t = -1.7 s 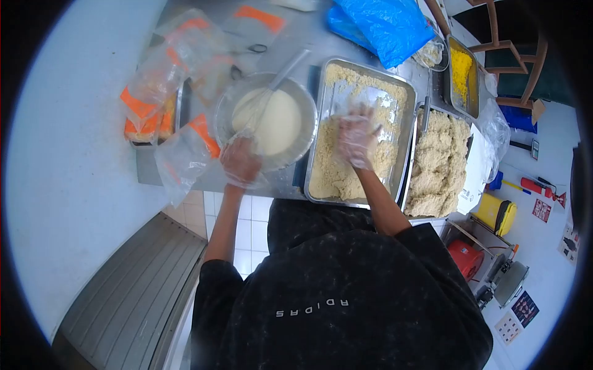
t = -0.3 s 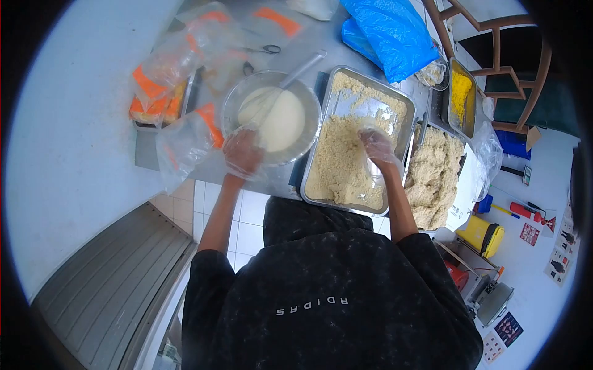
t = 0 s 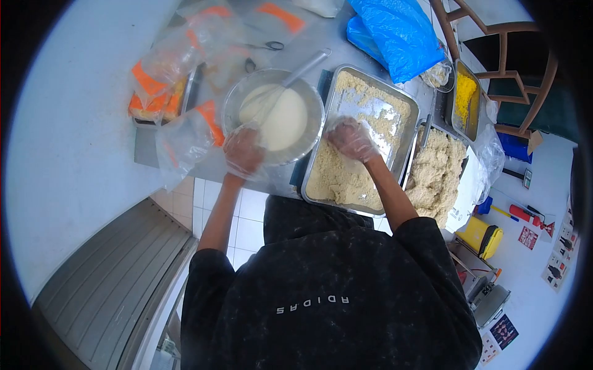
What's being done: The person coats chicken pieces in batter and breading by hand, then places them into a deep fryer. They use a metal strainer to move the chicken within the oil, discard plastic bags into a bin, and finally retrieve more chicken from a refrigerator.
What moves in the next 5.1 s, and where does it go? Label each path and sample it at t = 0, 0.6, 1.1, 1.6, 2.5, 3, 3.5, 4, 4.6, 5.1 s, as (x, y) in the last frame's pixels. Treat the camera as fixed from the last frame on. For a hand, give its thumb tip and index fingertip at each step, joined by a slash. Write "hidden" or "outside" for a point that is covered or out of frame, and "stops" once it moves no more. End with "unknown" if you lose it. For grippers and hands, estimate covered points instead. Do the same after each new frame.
breaded chicken piece: (348, 139) (347, 132) (354, 146) (357, 149) (377, 131) stops
right hand: (333, 135)/(338, 134) (331, 123)/(342, 106) (341, 147)/(355, 129) (356, 152)/(352, 138) (328, 185)/(323, 165) (377, 150)/(390, 138) (330, 171)/(341, 148) (350, 173)/(350, 162) (398, 148)/(393, 144) (360, 188)/(362, 180)

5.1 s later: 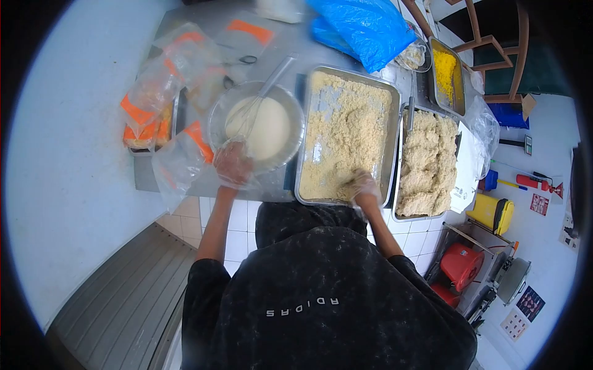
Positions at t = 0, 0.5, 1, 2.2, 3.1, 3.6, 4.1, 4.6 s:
breaded chicken piece: (362, 124) (362, 124) (362, 124) (364, 113) (359, 116) (374, 136) (428, 185) (420, 191)
right hand: (355, 183)/(355, 174) (363, 120)/(376, 111) (354, 103)/(359, 91) (344, 109)/(351, 91) (364, 125)/(363, 117) (387, 141)/(383, 134) (437, 191)/(445, 182) (444, 192)/(451, 186)

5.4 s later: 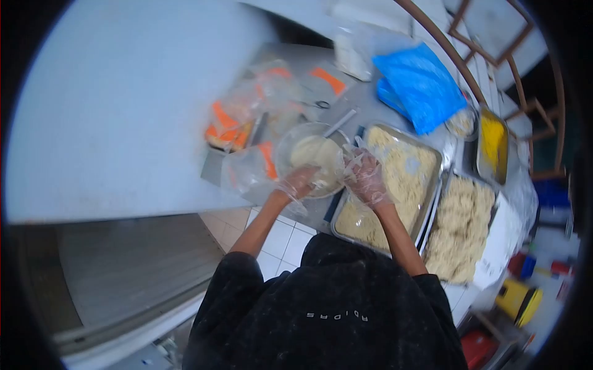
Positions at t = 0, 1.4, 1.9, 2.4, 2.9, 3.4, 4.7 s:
wire strainer with long metal handle: (461, 126) (461, 126) (461, 126) (479, 124) (438, 152) (351, 199) (384, 192)
left hand: (312, 186)/(318, 167) (446, 194)/(443, 179) (454, 177)/(451, 157) (469, 169)/(463, 165) (408, 242)/(406, 225) (365, 287)/(357, 276) (380, 283)/(379, 283)
right hand: (348, 176)/(351, 160) (425, 181)/(432, 178) (409, 171)/(421, 160) (379, 161)/(380, 149) (367, 188)/(372, 171) (349, 201)/(343, 188) (397, 202)/(404, 189)

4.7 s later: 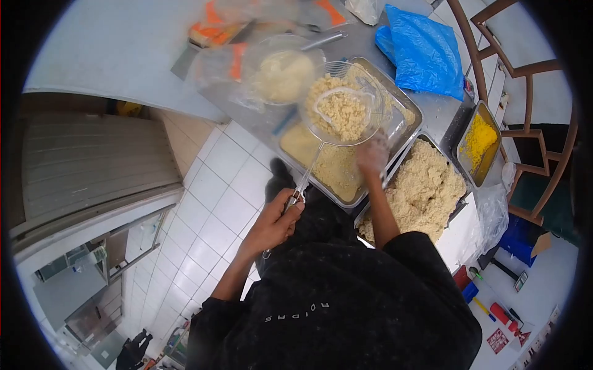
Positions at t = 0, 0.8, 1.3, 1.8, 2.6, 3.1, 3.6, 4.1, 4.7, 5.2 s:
wire strainer with long metal handle: (341, 107) (364, 106) (365, 103) (357, 117) (337, 144) (337, 142) (340, 139) (378, 154) (400, 168) (517, 299)
left hand: (302, 204)/(302, 205) (326, 170)/(325, 174) (323, 170)/(321, 175) (317, 185)/(317, 186) (285, 208)/(284, 214) (283, 196)/(281, 200) (284, 179)/(282, 182) (315, 182)/(312, 185) (376, 198)/(374, 206) (486, 322)/(484, 319)
right hand: (357, 140)/(370, 131) (358, 149)/(371, 141) (339, 156)/(345, 143) (360, 112)/(369, 110) (367, 133)/(370, 130) (362, 132)/(368, 127) (391, 253)/(397, 239) (288, 311)/(293, 312) (362, 346)/(363, 344) (370, 346)/(369, 345)

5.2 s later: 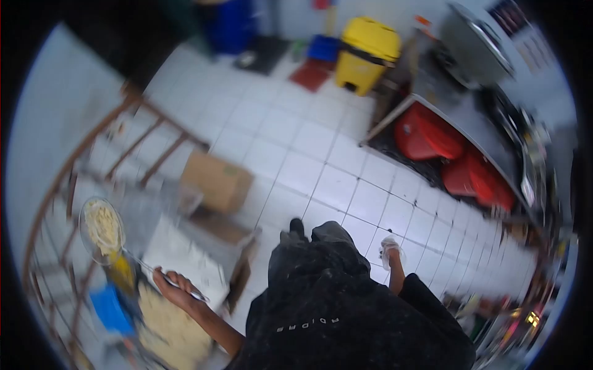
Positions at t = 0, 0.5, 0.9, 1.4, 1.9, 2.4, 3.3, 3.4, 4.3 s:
wire strainer with long metal handle: (104, 229) (326, 9) outside outside outside (328, 3) (376, 20) (376, 24) (372, 25)
left hand: (154, 273)/(159, 268) (310, 43)/(313, 50) (322, 13)/(322, 18) (309, 8)/(308, 11) (307, 9)/(306, 13) (312, 10)/(313, 13) (358, 22)/(356, 23) (359, 25)/(357, 26) (351, 25)/(354, 24)
right hand: (384, 242)/(382, 243) (372, 203)/(370, 205) (375, 112)/(375, 118) (368, 106)/(367, 111) (378, 63)/(377, 68) (370, 86)/(370, 90) (381, 75)/(379, 78) (382, 75)/(379, 77) (389, 72)/(387, 73)

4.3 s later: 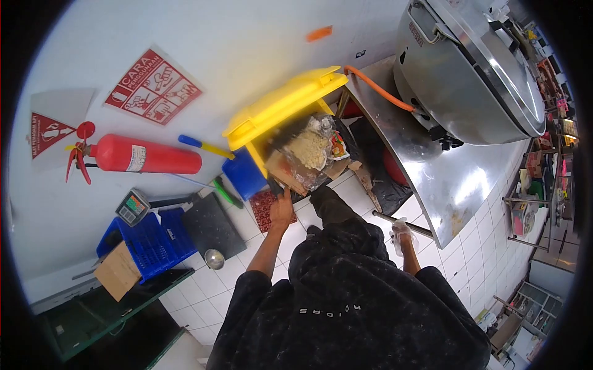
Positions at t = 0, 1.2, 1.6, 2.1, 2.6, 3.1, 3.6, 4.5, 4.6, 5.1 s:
wire strainer with long metal handle: (298, 154) (289, 164) (271, 179) (390, 237) (449, 307) (451, 366) outside outside outside hidden
left hand: (288, 200)/(285, 190) (287, 230)/(281, 224) (278, 241)/(271, 234) (347, 296)/(347, 284) (413, 325)/(416, 317) (439, 369)/(443, 366) outside outside outside (495, 344)/(495, 344)
right hand: (394, 223)/(394, 228) (386, 226)/(385, 226) (378, 234)/(379, 233) (381, 294)/(380, 295) (394, 330)/(392, 327) (411, 361)/(409, 358) outside outside outside (490, 352)/(488, 347)

